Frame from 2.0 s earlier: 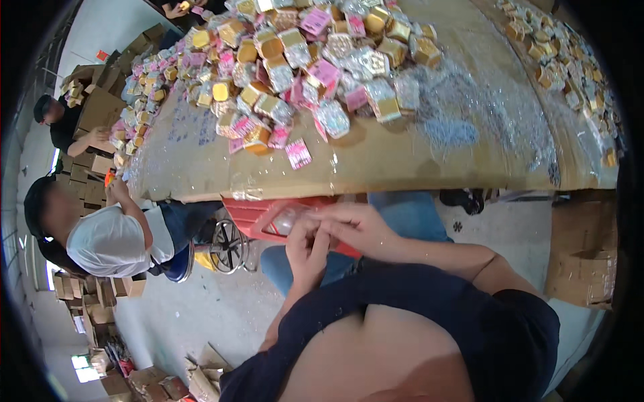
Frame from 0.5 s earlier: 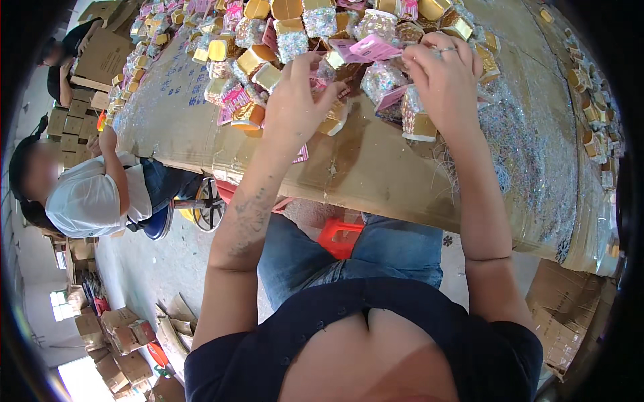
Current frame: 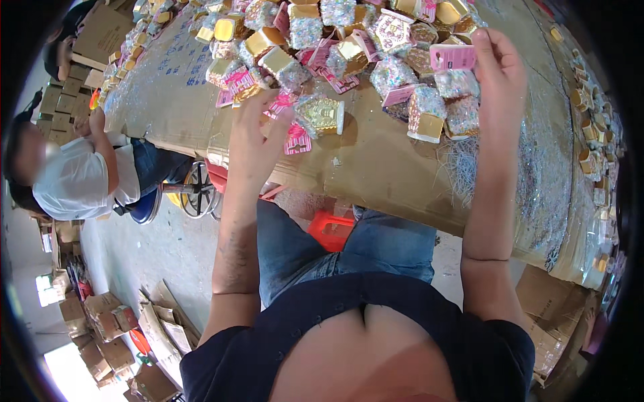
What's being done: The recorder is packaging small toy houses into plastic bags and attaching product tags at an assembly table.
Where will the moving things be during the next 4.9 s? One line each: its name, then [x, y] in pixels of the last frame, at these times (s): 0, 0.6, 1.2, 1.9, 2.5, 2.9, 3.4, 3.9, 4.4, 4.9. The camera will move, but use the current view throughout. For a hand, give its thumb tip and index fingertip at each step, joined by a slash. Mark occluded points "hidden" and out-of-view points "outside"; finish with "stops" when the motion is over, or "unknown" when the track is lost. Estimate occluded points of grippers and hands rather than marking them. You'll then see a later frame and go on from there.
bunch of glittery toy houses with pink tags: [321, 116] [331, 96] [293, 180] [320, 180] [313, 166] [316, 187] [323, 198] [310, 199] [292, 222] [285, 196]
glittery toy house with pink tag: [457, 83] [437, 52] [361, 132] [332, 173] [322, 132] hidden hidden hidden hidden hidden
glittery toy house with pink tag: [427, 114] [427, 114] [427, 114] [434, 108] [440, 104] [417, 142] [406, 170] [400, 184] [373, 169] [314, 172]
left hand: [293, 113]/[271, 92] [310, 109]/[298, 99] [284, 111]/[293, 87] [312, 142]/[313, 109] [287, 135]/[284, 126] [327, 135]/[338, 101] [345, 164]/[344, 163] [324, 173]/[327, 183] [291, 165]/[308, 160] [254, 171]/[262, 144]
right hand: [478, 31]/[470, 27] [513, 3]/[488, 3] [396, 50]/[380, 65] [351, 144]/[326, 128] [439, 94]/[440, 66] [440, 109]/[400, 89] [415, 141]/[375, 131] [408, 161]/[365, 160] [385, 146]/[360, 135] [450, 117]/[460, 81]

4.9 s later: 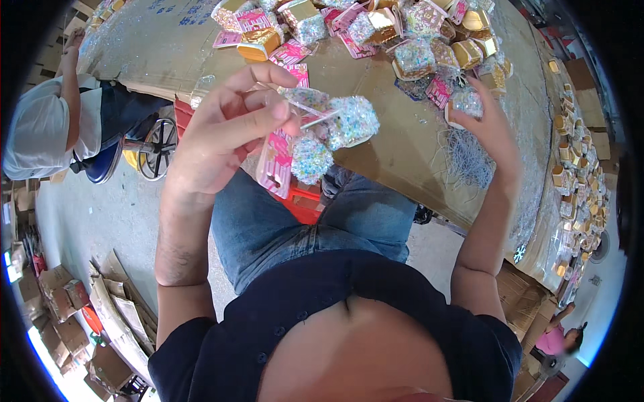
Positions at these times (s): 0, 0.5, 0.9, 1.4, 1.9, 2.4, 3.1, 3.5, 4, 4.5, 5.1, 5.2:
bunch of glittery toy houses with pink tags: [320, 139] [323, 125] [348, 106] [342, 116] [346, 90] [342, 115] [315, 106] [287, 81] [333, 90] [371, 123] [368, 125] [357, 126]
glittery toy house with pink tag: [349, 122] [347, 92] hidden hidden hidden hidden hidden hidden hidden hidden hidden hidden
glittery toy house with pink tag: [464, 107] [465, 75] [394, 102] hidden hidden hidden hidden hidden hidden hidden hidden hidden
glittery toy house with pink tag: hidden hidden hidden hidden hidden hidden [430, 14] [429, 16] [407, 115] [394, 137] hidden hidden
left hand: [284, 105]/[291, 80] [320, 94]/[325, 59] [391, 94]/[375, 46] [378, 71]/[376, 43] [373, 68]/[353, 28] [351, 69]/[340, 42] [319, 69]/[329, 39] [301, 14]/outside [371, 31]/[381, 3] [383, 63]/[380, 26] [371, 77]/[362, 45] [375, 72]/[358, 41]
right hand: [456, 108]/[470, 80] [490, 59]/[496, 38] [387, 74]/[385, 29] [452, 32]/[444, 6] [383, 68]/[377, 20] [378, 68]/[372, 27] [427, 28]/[427, 28] [479, 21]/[459, 5] [424, 62]/[418, 24] [395, 81]/[402, 21] [395, 80]/[397, 32] [391, 83]/[394, 34]

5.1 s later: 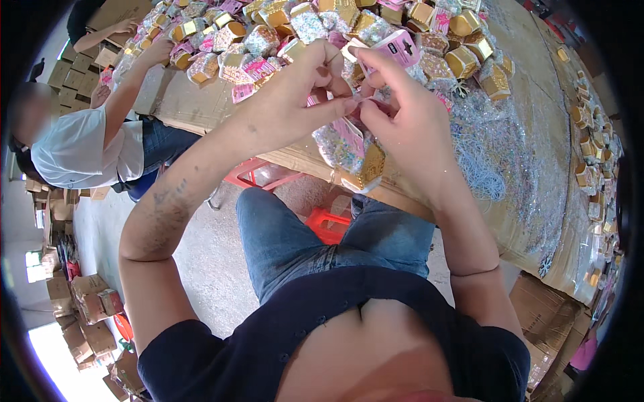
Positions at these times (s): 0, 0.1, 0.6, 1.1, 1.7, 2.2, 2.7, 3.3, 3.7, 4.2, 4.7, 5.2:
bunch of glittery toy houses with pink tags: [350, 149] [340, 151] [342, 155] [336, 158] [346, 164] [354, 164] [331, 147] [330, 146] [336, 149] [366, 155] [354, 157] [361, 157]
glittery toy house with pink tag: hidden hidden hidden hidden hidden hidden hidden [404, 75] [404, 70] [403, 114] [426, 123] [431, 137]
left hand: [349, 106]/[334, 79] [349, 101]/[330, 77] [339, 98]/[331, 79] [339, 97]/[319, 81] [335, 98]/[316, 86] [324, 108]/[327, 91] [315, 111]/[309, 96] [269, 115]/[266, 102] [303, 95]/[303, 75] [379, 119]/[364, 83] [357, 114]/[349, 93] [361, 120]/[336, 69]
right hand: [369, 105]/[364, 59] [367, 107]/[362, 62] [361, 105]/[355, 54] [350, 108]/[347, 56] [356, 113]/[350, 66] [388, 98]/[374, 45] [376, 115]/[357, 87] [404, 69]/[410, 44] [421, 68]/[420, 35] [403, 118]/[376, 64] [403, 87]/[389, 91] [401, 115]/[371, 118]

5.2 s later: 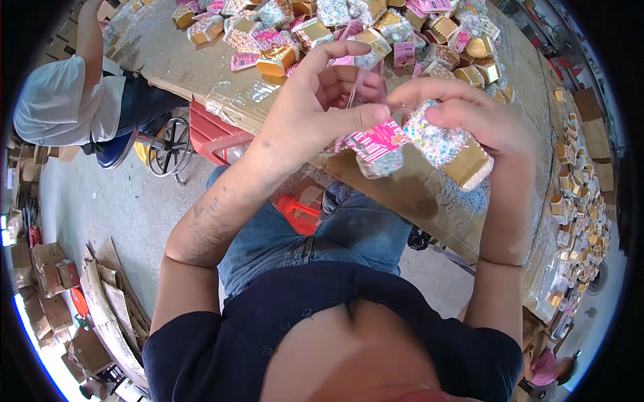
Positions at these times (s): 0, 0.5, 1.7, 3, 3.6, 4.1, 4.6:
bunch of glittery toy houses with pink tags: [374, 149] [375, 168] [394, 167] [407, 143] [417, 144] [404, 141] [398, 136]
glittery toy house with pink tag: [448, 144] [441, 143] [411, 179] hidden hidden hidden hidden
thin silver string: hidden hidden hidden hidden [508, 147] [458, 135] [420, 145]
left hand: [386, 112]/[366, 56] [384, 123]/[385, 79] [397, 109]/[386, 110] [361, 90]/[387, 101] [388, 117]/[407, 133] [406, 123]/[426, 134] [387, 121]/[414, 134]
right hand: [426, 116]/[392, 112] [424, 125]/[380, 108] [409, 118]/[412, 106] [469, 147]/[472, 145] [500, 144]/[499, 142] [471, 133]/[467, 128] [426, 156]/[426, 142]

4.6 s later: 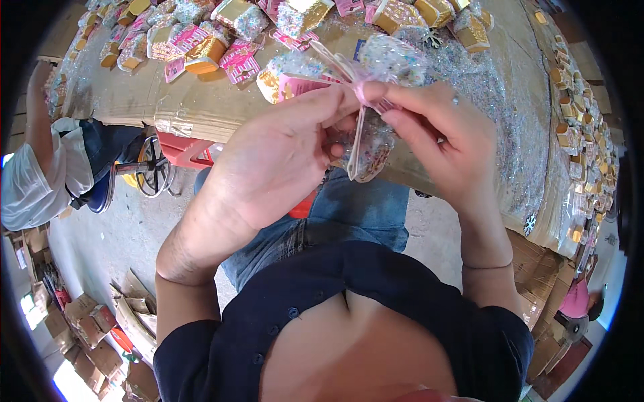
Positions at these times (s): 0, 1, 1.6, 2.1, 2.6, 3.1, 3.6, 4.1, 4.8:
bunch of glittery toy houses with pink tags: [352, 100] [371, 77] [344, 77] [330, 61] [315, 55] [309, 58] [309, 52] [308, 59] [318, 58]
thin silver string: [384, 104] [424, 56] [427, 55] [357, 2] outside outside outside [295, 7] [313, 0]
left hand: [330, 87]/[374, 92] [363, 30]/[390, 46] [353, 11]/[349, 27] [327, 17]/[321, 22] [302, 6]/[295, 12] outside outside [294, 0]/outside [282, 3]/outside
right hand: [396, 116]/[391, 98] [425, 65]/[426, 53] [438, 46]/[411, 28] outside outside outside/[318, 3] outside [315, 13]/[309, 10] [323, 5]/[315, 9]

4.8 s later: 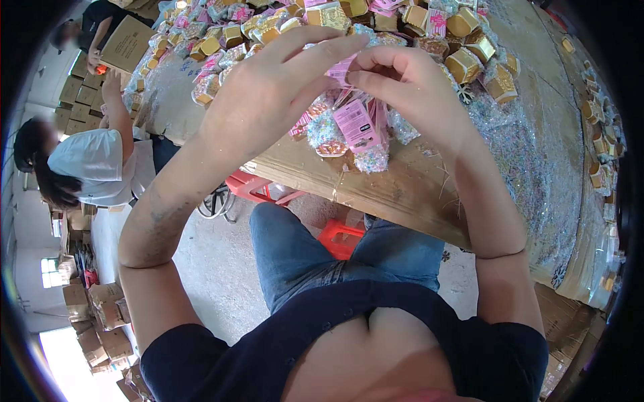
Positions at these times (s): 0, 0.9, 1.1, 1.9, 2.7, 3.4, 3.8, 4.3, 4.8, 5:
bunch of glittery toy houses with pink tags: [352, 126] [349, 128] [350, 128] [344, 130] [351, 131] [341, 133] [344, 133] stops
thin silver string: [347, 76] [347, 83] [341, 79] [334, 80] [352, 78] [330, 84] [338, 86] [338, 90] [342, 84] [348, 83]
left hand: [323, 79]/[350, 41] [317, 78]/[333, 69] [323, 76]/[321, 75] [322, 83]/[322, 73] [343, 93]/[344, 87] [313, 74]/[328, 84] [332, 88]/[333, 85] [329, 100]/[327, 91] [342, 107]/[336, 95] [336, 93]/[328, 73]
right hand: [355, 80]/[352, 81] [352, 89]/[345, 89] [352, 82]/[349, 84] [344, 84]/[343, 72] [354, 67]/[346, 67] [347, 88]/[341, 81] [349, 88]/[353, 83] [347, 94]/[344, 81] [347, 85]/[347, 74] [353, 81]/[355, 73]

